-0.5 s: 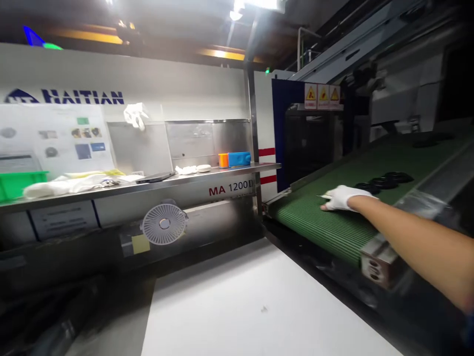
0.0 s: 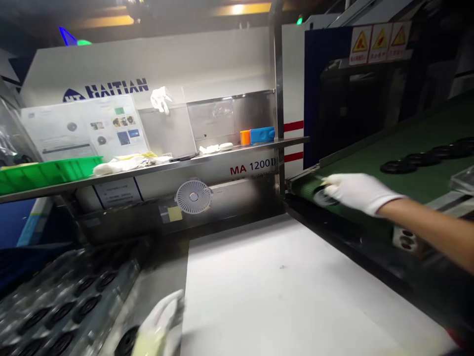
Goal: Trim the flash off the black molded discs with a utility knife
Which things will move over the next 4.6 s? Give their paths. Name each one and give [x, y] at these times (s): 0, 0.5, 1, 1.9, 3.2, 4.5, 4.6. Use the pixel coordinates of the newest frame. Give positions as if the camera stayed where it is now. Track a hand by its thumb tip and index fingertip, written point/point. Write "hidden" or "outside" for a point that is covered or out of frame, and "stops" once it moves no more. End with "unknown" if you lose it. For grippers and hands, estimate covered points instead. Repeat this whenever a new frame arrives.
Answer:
utility knife: hidden [191, 319] [239, 349] [233, 333] [234, 332] outside outside
black molded disc: [325, 196] outside outside [214, 317] [210, 326] stops
right hand: [327, 191]/[326, 197] [195, 336]/[194, 332] [243, 347]/outside [235, 333]/[237, 348] [235, 338]/[235, 345] [228, 355]/outside outside

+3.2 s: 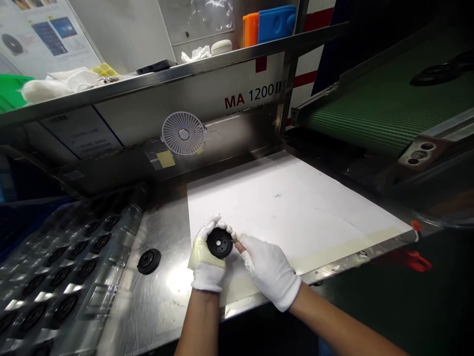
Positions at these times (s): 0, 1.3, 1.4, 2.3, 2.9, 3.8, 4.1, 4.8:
utility knife: [237, 242] [231, 258] [229, 258] [233, 254] [234, 253] [230, 260] [237, 253] [233, 262]
left hand: [215, 224]/[216, 218] [212, 224]/[211, 221] [210, 226]/[209, 220] [209, 224]/[210, 220] [209, 229]/[210, 225] [208, 231]/[205, 223] [213, 228]/[214, 223] [215, 227]/[213, 225]
right hand: [239, 246]/[238, 250] [233, 256]/[235, 262] [232, 258]/[233, 264] [237, 256]/[237, 262] [234, 257]/[237, 266] [233, 260]/[234, 268] [238, 256]/[238, 262] [236, 262]/[236, 269]

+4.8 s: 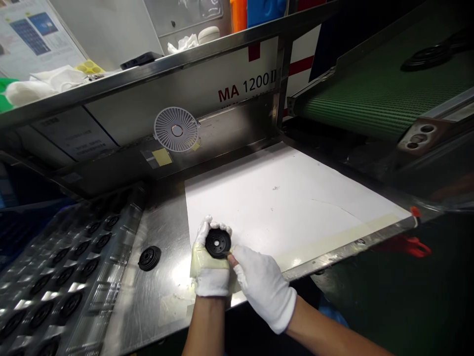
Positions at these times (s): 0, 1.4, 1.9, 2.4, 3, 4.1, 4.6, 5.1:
utility knife: [230, 256] hidden [332, 261] [338, 274] [286, 257] [281, 255] [282, 247] [288, 254]
black molded disc: [218, 243] [223, 249] [233, 256] [231, 262] [227, 269] [225, 269] [236, 274] [239, 270]
left hand: [211, 223]/[209, 220] [213, 229]/[217, 222] [216, 233]/[227, 227] [219, 233]/[225, 233] [214, 242]/[221, 238] [212, 242]/[218, 240] [238, 262]/[238, 246] [243, 262]/[237, 253]

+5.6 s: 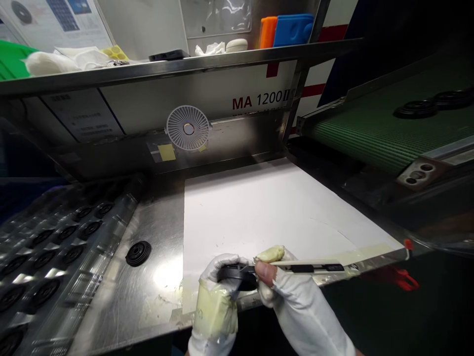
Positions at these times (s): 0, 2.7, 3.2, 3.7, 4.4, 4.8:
utility knife: [295, 268] [338, 108] [240, 230] [236, 252] [230, 254] [223, 264]
black molded disc: [237, 277] hidden [133, 236] stops
black molded disc: [415, 110] [329, 132] [217, 255] [208, 252] [212, 259] [211, 254]
right hand: [260, 264]/[269, 280] [343, 120]/[337, 127] [244, 231]/[245, 246] [236, 251]/[240, 260] [231, 254]/[233, 262] [224, 264]/[229, 275]

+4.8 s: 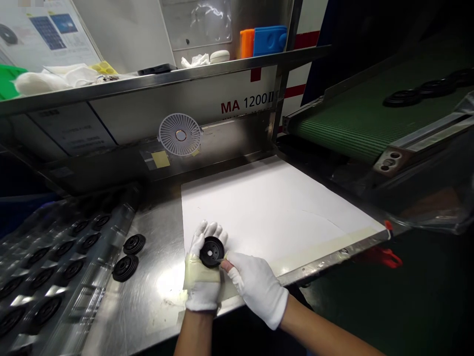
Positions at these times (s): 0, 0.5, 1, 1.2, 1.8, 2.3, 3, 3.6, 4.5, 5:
right hand: [225, 261]/[230, 272] [226, 259]/[229, 266] [223, 262]/[227, 272] [226, 258]/[229, 267] [228, 258]/[229, 265] [229, 258]/[230, 266] [230, 260]/[232, 268] [229, 261]/[232, 271] [228, 265]/[230, 274] [228, 268]/[229, 283]

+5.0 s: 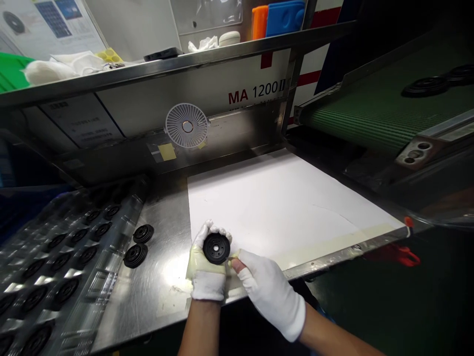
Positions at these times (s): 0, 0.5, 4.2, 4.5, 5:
utility knife: [233, 260] [236, 257] [242, 224] [247, 242] [236, 241]
black molded disc: [216, 248] [219, 250] [124, 283] stops
black molded disc: [424, 88] [424, 88] [240, 245] [219, 244] [222, 248]
right hand: [236, 259]/[237, 274] [240, 258]/[243, 266] [244, 229]/[245, 230] [254, 243]/[255, 253] [238, 241]/[243, 251]

